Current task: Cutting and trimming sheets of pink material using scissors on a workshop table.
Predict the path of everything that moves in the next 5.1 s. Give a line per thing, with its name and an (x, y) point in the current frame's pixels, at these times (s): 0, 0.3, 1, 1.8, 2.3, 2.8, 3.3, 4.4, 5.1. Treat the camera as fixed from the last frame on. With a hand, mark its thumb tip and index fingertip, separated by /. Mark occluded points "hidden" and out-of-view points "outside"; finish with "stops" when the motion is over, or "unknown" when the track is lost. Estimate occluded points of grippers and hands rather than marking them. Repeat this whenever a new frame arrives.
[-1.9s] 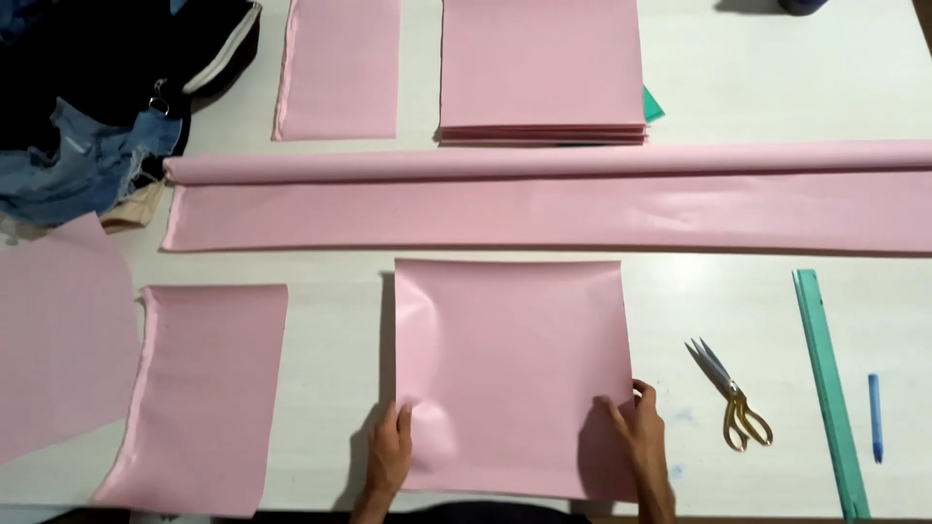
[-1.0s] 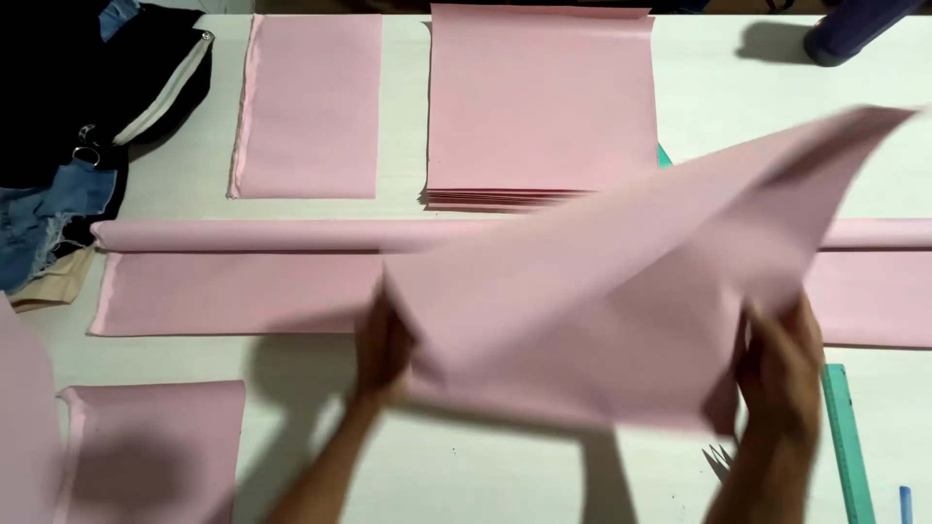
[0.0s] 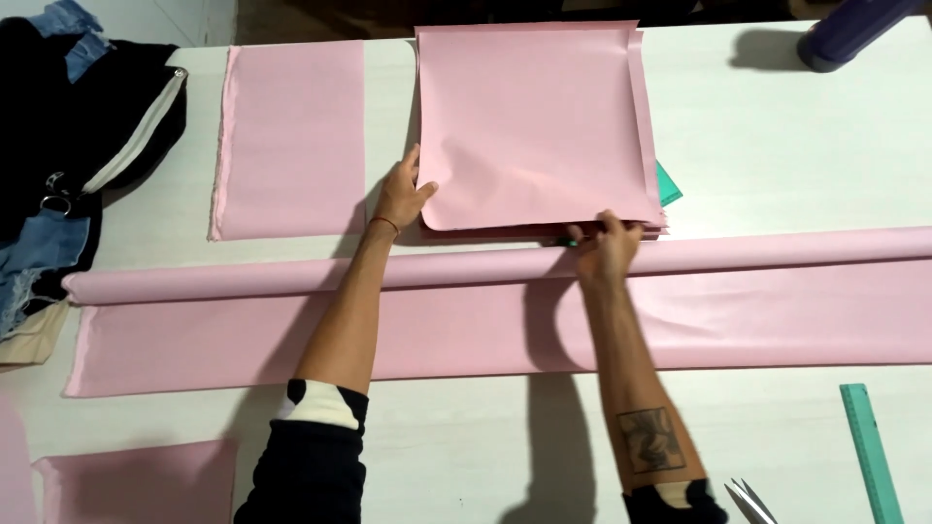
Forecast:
left hand: (437, 184)/(414, 145) (437, 185)/(416, 153) (518, 240)/(485, 233) (585, 242)/(582, 224) (452, 203)/(424, 157) (466, 246)/(442, 191) (455, 198)/(431, 185) (443, 203)/(441, 146) (447, 209)/(438, 152)
right hand: (603, 213)/(621, 212) (636, 208)/(668, 187) (611, 225)/(674, 198) (641, 202)/(676, 168) (623, 212)/(656, 179) (613, 238)/(632, 196) (615, 219)/(639, 192) (600, 205)/(645, 145) (608, 182)/(646, 151)

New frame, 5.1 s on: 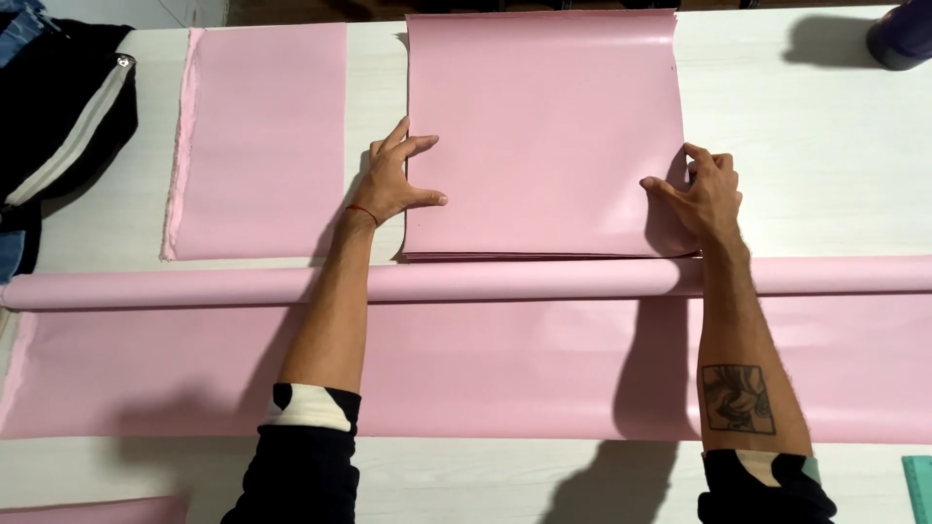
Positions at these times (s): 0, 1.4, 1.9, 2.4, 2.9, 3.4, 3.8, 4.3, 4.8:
rectangular pink sheet: (96, 512) (96, 512) (167, 514) outside outside outside outside (240, 514) (234, 510)
gold-handled scissors: hidden (792, 511) outside outside outside outside outside outside outside
left hand: (444, 211)/(436, 143) outside outside outside outside outside outside outside outside
right hand: (637, 186)/(686, 150) outside unknown

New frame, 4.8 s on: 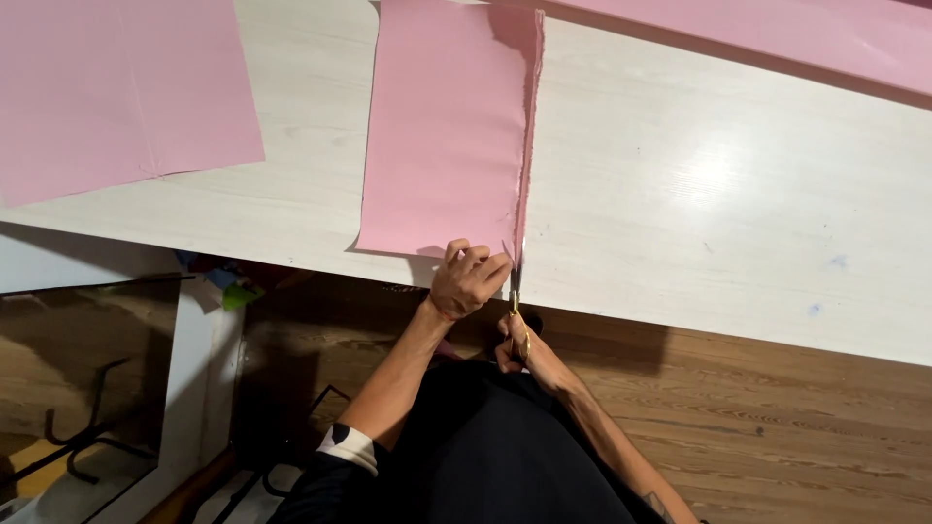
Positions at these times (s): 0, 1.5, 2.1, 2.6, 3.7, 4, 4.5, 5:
rectangular pink sheet: (449, 128) (452, 124) (450, 124) (456, 133) (458, 161) (462, 168) (467, 169) (471, 174)
gold-handled scissors: (515, 303) (517, 299) (518, 298) (522, 299) (524, 299) (527, 302) (530, 298) (533, 293)
left hand: (511, 271)/(503, 264) (513, 267)/(504, 262) (513, 265)/(506, 261) (513, 276)/(509, 269) (513, 302)/(514, 292) (514, 310)/(513, 301) (512, 320)/(514, 308) (511, 323)/(510, 318)
right hand: (515, 316)/(505, 339) (512, 319)/(508, 339) (511, 319)/(510, 339) (518, 311)/(510, 333) (517, 318)/(502, 329) (525, 311)/(508, 331) (525, 309)/(510, 326) (531, 304)/(509, 328)

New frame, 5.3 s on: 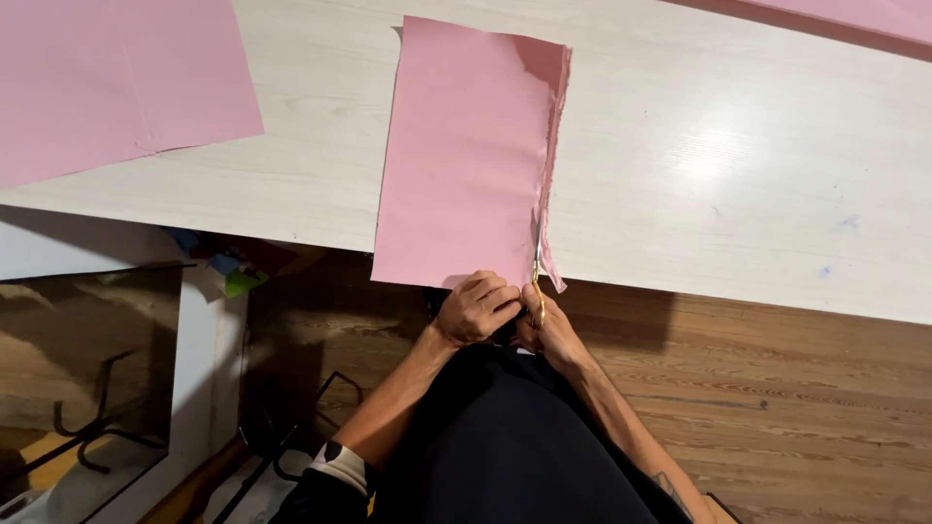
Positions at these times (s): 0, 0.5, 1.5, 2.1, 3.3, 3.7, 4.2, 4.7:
rectangular pink sheet: (467, 154) (468, 166) (468, 183) (464, 196) (461, 216) (458, 225) (444, 235) (449, 210)
gold-handled scissors: (536, 274) (537, 267) (537, 264) (537, 263) (539, 254) (541, 248) (530, 250) (530, 254)
left hand: (513, 307)/(515, 300) (515, 316)/(517, 308) (511, 330)/(516, 319) (509, 343)/(513, 335) (508, 358)/(507, 353) (507, 364)/(508, 358) (516, 359)/(513, 322) (507, 274)/(507, 240)
right hand: (532, 286)/(518, 312) (536, 281)/(523, 316) (530, 282)/(526, 304) (533, 276)/(526, 308) (533, 268)/(522, 298) (539, 258)/(517, 286) (530, 262)/(516, 287) (540, 260)/(529, 293)

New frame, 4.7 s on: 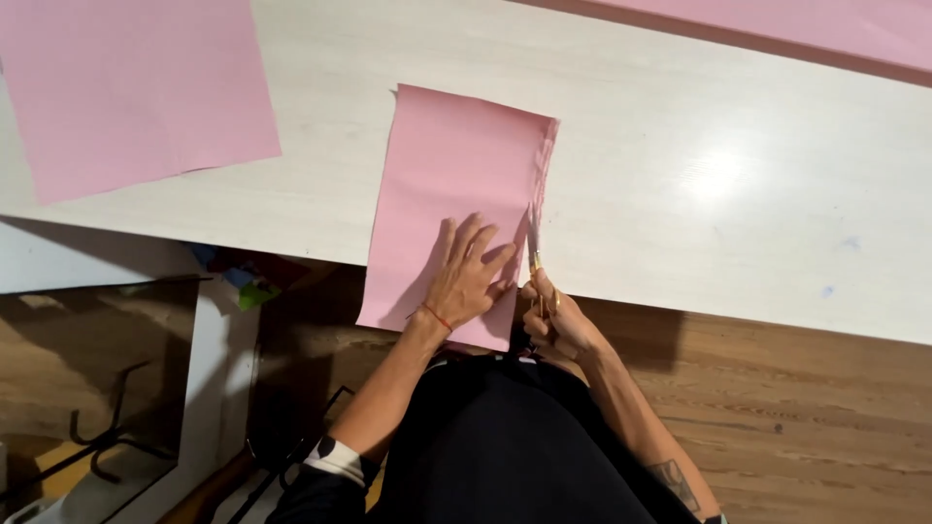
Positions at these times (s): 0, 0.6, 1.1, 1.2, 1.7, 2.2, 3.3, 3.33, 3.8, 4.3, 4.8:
gold-handled scissors: (534, 262) (532, 256) (535, 254) (534, 254) (534, 247) (537, 242) (543, 225) (543, 223) (541, 218) stops
left hand: (512, 281)/(512, 248) (530, 306)/(539, 262) (528, 304)/(544, 267) (529, 308)/(544, 268) (531, 322)/(536, 266) (533, 324)/(534, 264) (535, 328)/(535, 280) (536, 328)/(537, 279) (528, 322)/(535, 277) (529, 328)/(525, 282) (526, 328)/(511, 302)
right hand: (544, 268)/(533, 301) (533, 268)/(512, 300) (531, 268)/(506, 286) (530, 269)/(512, 288) (534, 259)/(521, 283) (535, 256)/(511, 276) (541, 237)/(511, 263) (542, 236)/(510, 262) (539, 230)/(525, 263) (544, 225)/(529, 261) (542, 221)/(527, 258)

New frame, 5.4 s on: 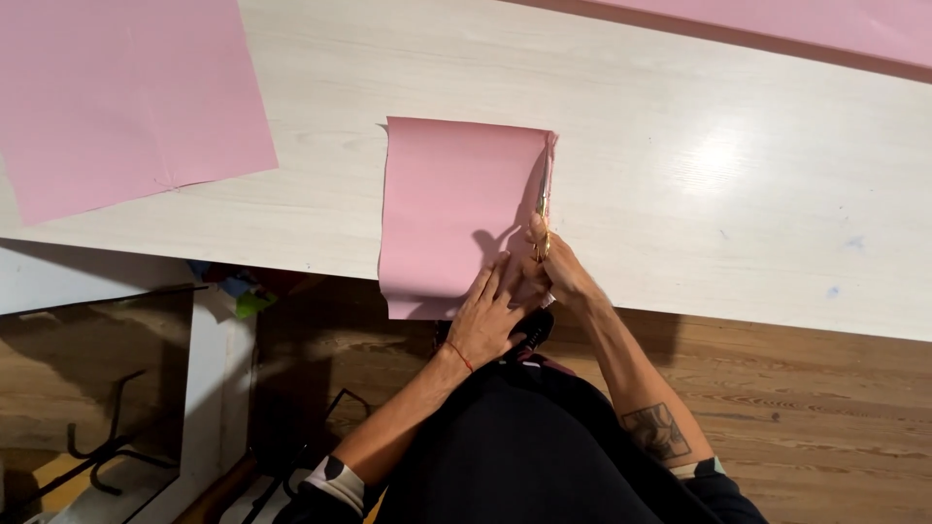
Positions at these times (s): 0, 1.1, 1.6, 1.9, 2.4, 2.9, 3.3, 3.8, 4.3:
rectangular pink sheet: (462, 226) (463, 225) (462, 224) (462, 228) (461, 234) (452, 237) (439, 152) (419, 166) (419, 166)
gold-handled scissors: (543, 204) (544, 195) (543, 185) (544, 187) (544, 188) (598, 171) (692, 203) (675, 227) (675, 227)
thin pink edge strip: hidden hidden hidden hidden hidden (560, 203) (541, 178) (604, 287) (680, 348)
left hand: (528, 337)/(536, 297) (527, 335)/(532, 304) (527, 334)/(538, 298) (522, 338)/(535, 305) (521, 343)/(531, 313) (523, 353)/(532, 301) (527, 252)/(524, 228) (613, 298)/(610, 292) (692, 373)/(682, 358)
right hand: (541, 217)/(523, 238) (542, 209)/(527, 237) (541, 198)/(523, 221) (542, 195)/(529, 228) (542, 190)/(535, 225) (585, 182)/(578, 207) (671, 237)/(681, 236) (623, 280)/(609, 248) (699, 297)/(691, 312)

